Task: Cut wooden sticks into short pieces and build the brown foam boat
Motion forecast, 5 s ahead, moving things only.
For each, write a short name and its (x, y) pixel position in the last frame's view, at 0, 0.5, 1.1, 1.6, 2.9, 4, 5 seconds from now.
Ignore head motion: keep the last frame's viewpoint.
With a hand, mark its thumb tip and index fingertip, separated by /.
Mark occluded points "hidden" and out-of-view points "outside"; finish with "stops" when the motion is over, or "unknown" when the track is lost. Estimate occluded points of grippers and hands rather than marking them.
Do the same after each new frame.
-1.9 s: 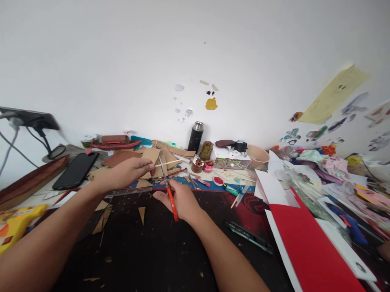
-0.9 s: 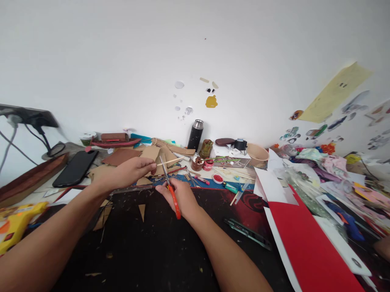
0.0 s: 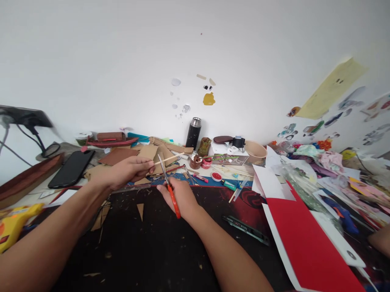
left hand: (157, 161)/(148, 174) (151, 151)/(151, 165) (157, 163)/(152, 169) (151, 166)/(151, 169) (150, 156)/(149, 163) (144, 172)/(134, 180) unknown

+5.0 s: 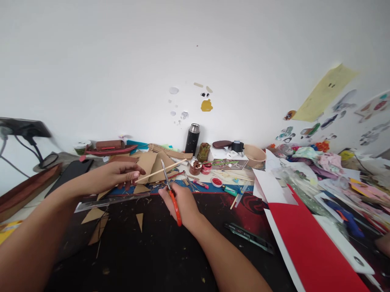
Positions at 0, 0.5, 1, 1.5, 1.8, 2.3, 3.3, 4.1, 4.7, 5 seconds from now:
thin wooden stick: (160, 171) (160, 171) (165, 169) stops
right hand: (156, 191)/(161, 195) (156, 191)/(161, 194) (156, 192)/(161, 195) (152, 197)/(159, 194) (155, 192)/(161, 198) (157, 195)/(161, 198) (165, 188)/(167, 193) (157, 193)/(164, 195) stops

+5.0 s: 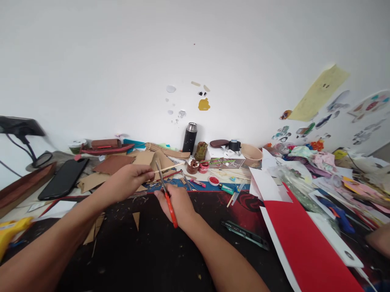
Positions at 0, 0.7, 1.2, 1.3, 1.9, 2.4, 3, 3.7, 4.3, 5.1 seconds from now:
left hand: (157, 172)/(147, 183) (153, 172)/(150, 175) (151, 174)/(148, 179) (150, 175)/(149, 179) (159, 171)/(153, 181) (164, 171)/(153, 183) (137, 168)/(142, 168) (157, 173)/(152, 178) (147, 175)/(149, 177) (161, 171)/(148, 184)

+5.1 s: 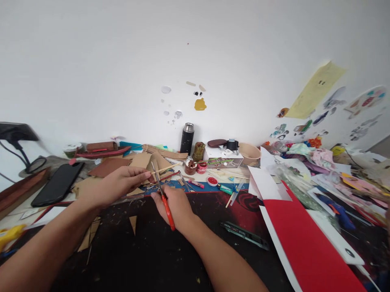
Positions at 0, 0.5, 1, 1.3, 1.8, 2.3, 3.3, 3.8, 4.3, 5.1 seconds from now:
red-handled scissors: (163, 195) (168, 193) (167, 194) (167, 194) (166, 193) (163, 198) (166, 197) (166, 196) (169, 192) (170, 191)
thin wooden stick: (159, 171) (149, 172) (152, 172) (161, 169) (161, 169) (161, 172) (161, 172) (159, 171) (158, 169) (160, 168)
left hand: (157, 172)/(145, 187) (126, 145)/(129, 167) (147, 167)/(145, 176) (152, 173)/(148, 179) (145, 176)/(144, 180) (152, 176)/(149, 180) (152, 175)/(148, 180) (155, 172)/(140, 185) (138, 150)/(149, 168) (147, 168)/(138, 181)
right hand: (152, 195)/(157, 197) (155, 191)/(159, 195) (156, 192)/(159, 196) (154, 192)/(160, 195) (149, 195)/(156, 192) (145, 201)/(153, 200) (151, 197)/(156, 198) (157, 194)/(159, 196) (161, 189)/(163, 194) (162, 189)/(164, 193)

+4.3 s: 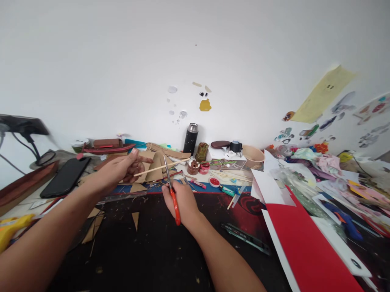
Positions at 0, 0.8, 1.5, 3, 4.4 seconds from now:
left hand: (143, 147)/(152, 165) (152, 165)/(142, 178) (142, 165)/(133, 175) (141, 163)/(138, 173) (153, 169)/(143, 179)

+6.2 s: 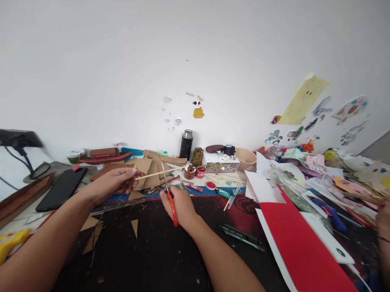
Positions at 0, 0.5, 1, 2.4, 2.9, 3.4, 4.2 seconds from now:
left hand: (141, 168)/(141, 178) (144, 170)/(142, 179) (154, 177)/(150, 180) (151, 178)/(152, 177) unknown
right hand: (161, 193)/(163, 196) (160, 195)/(163, 196) (153, 198)/(158, 198) (145, 210)/(151, 193) (143, 214)/(153, 200) (145, 210)/(152, 193) (144, 211)/(152, 196)

